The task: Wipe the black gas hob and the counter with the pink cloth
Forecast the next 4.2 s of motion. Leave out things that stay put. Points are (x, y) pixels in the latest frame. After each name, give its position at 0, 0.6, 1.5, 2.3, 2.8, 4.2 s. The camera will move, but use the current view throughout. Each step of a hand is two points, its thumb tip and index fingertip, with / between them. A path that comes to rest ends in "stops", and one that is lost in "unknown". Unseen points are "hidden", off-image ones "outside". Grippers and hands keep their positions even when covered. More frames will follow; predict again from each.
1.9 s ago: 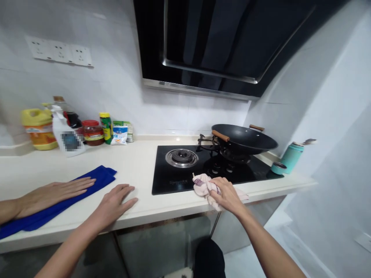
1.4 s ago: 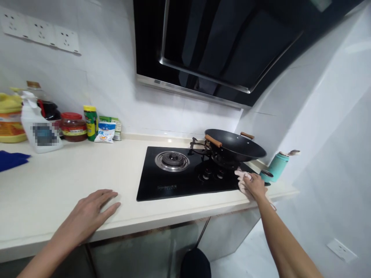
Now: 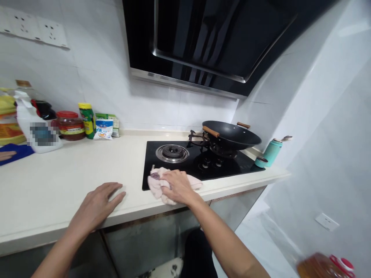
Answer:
pink cloth: (166, 185) (171, 187) (178, 189) (234, 168) (220, 159) (195, 155)

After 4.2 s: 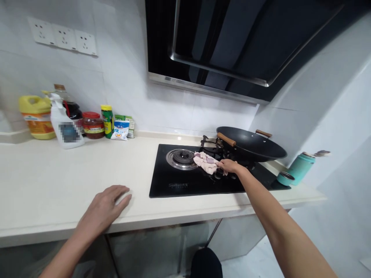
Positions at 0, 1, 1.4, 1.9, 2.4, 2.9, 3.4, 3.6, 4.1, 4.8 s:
pink cloth: (206, 162) (220, 169) (213, 161) (196, 173) (213, 193) (260, 186) (232, 188) (196, 194) (164, 204) (267, 198)
right hand: (217, 163)/(220, 170) (224, 179)/(223, 169) (210, 166)/(212, 159) (189, 174)/(195, 167) (216, 196)/(217, 194) (261, 185)/(262, 176) (227, 186)/(231, 182) (190, 193)/(194, 185) (160, 208)/(164, 198) (266, 188)/(272, 188)

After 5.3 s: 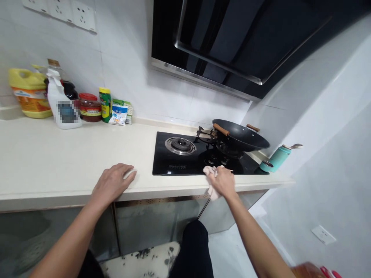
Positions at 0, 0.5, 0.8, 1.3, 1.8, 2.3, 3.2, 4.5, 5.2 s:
pink cloth: (213, 181) (139, 189) (131, 185) (179, 171) (182, 171) (186, 169) (124, 164) (219, 189) (216, 180)
left hand: (134, 172)/(133, 170) (127, 166)/(130, 167) (110, 160)/(120, 162) (125, 168)/(127, 168) (187, 179)/(185, 164) (200, 179)/(196, 164) (143, 168)/(139, 158) (224, 206)/(230, 187) (230, 190)/(229, 185)
right hand: (210, 172)/(215, 172) (135, 183)/(143, 177) (127, 178)/(131, 175) (195, 162)/(192, 160) (201, 172)/(197, 172) (206, 170)/(202, 173) (205, 171)/(204, 173) (249, 179)/(242, 179) (233, 190)/(229, 182)

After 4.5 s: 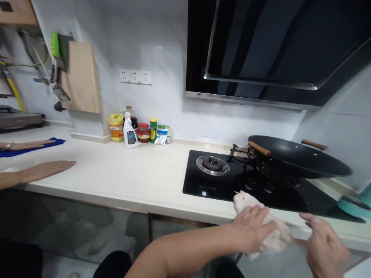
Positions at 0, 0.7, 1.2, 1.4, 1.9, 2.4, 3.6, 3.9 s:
pink cloth: (261, 223) (256, 210) (213, 205) (190, 203) (151, 206) (133, 201) (129, 198) (137, 184)
left hand: (271, 251)/(278, 225) (279, 230)/(278, 221) (227, 218)/(227, 210) (202, 214)/(203, 206) (155, 216)/(161, 198) (130, 212)/(136, 188) (144, 197)/(135, 182) (150, 186)/(141, 173)
right hand: (312, 220)/(299, 216) (284, 230)/(279, 217) (230, 216)/(227, 208) (203, 209)/(201, 203) (159, 203)/(158, 196) (211, 191)/(214, 189) (200, 153)/(200, 156) (199, 158)/(199, 160)

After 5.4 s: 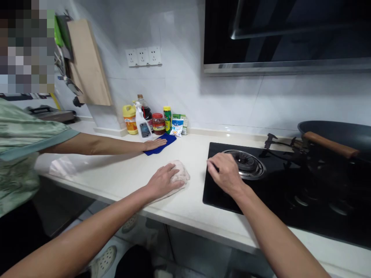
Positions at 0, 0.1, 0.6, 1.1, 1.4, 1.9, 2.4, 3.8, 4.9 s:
pink cloth: (174, 177) (180, 171) (196, 146) (204, 145) (199, 156) (194, 183) (196, 160) (196, 174) (204, 154)
left hand: (183, 183)/(179, 172) (188, 176)/(184, 166) (202, 145)/(199, 144) (210, 143)/(208, 145) (205, 166)/(206, 158) (196, 193)/(197, 176) (199, 159)/(201, 159) (202, 156)/(210, 158) unknown
right hand: (209, 163)/(208, 167) (199, 172)/(201, 176) (186, 192)/(194, 191) (195, 171)/(200, 179) (202, 165)/(204, 172) (203, 166)/(205, 173) (202, 167)/(204, 174) (198, 173)/(202, 176) (221, 153)/(216, 150)

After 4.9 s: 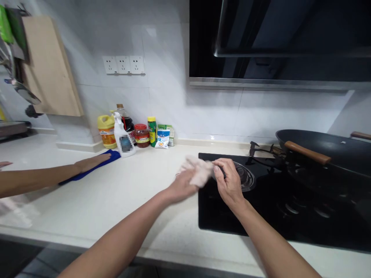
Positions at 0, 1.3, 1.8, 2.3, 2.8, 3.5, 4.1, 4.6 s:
pink cloth: (198, 171) (198, 159) (231, 159) (254, 171) (254, 192) (211, 193) (209, 156) (226, 161)
right hand: (216, 169)/(211, 166) (199, 163)/(199, 158) (228, 156)/(233, 159) (248, 165)/(251, 169) (245, 184)/(248, 189) (194, 195)/(202, 190) (206, 155)/(211, 153) unknown

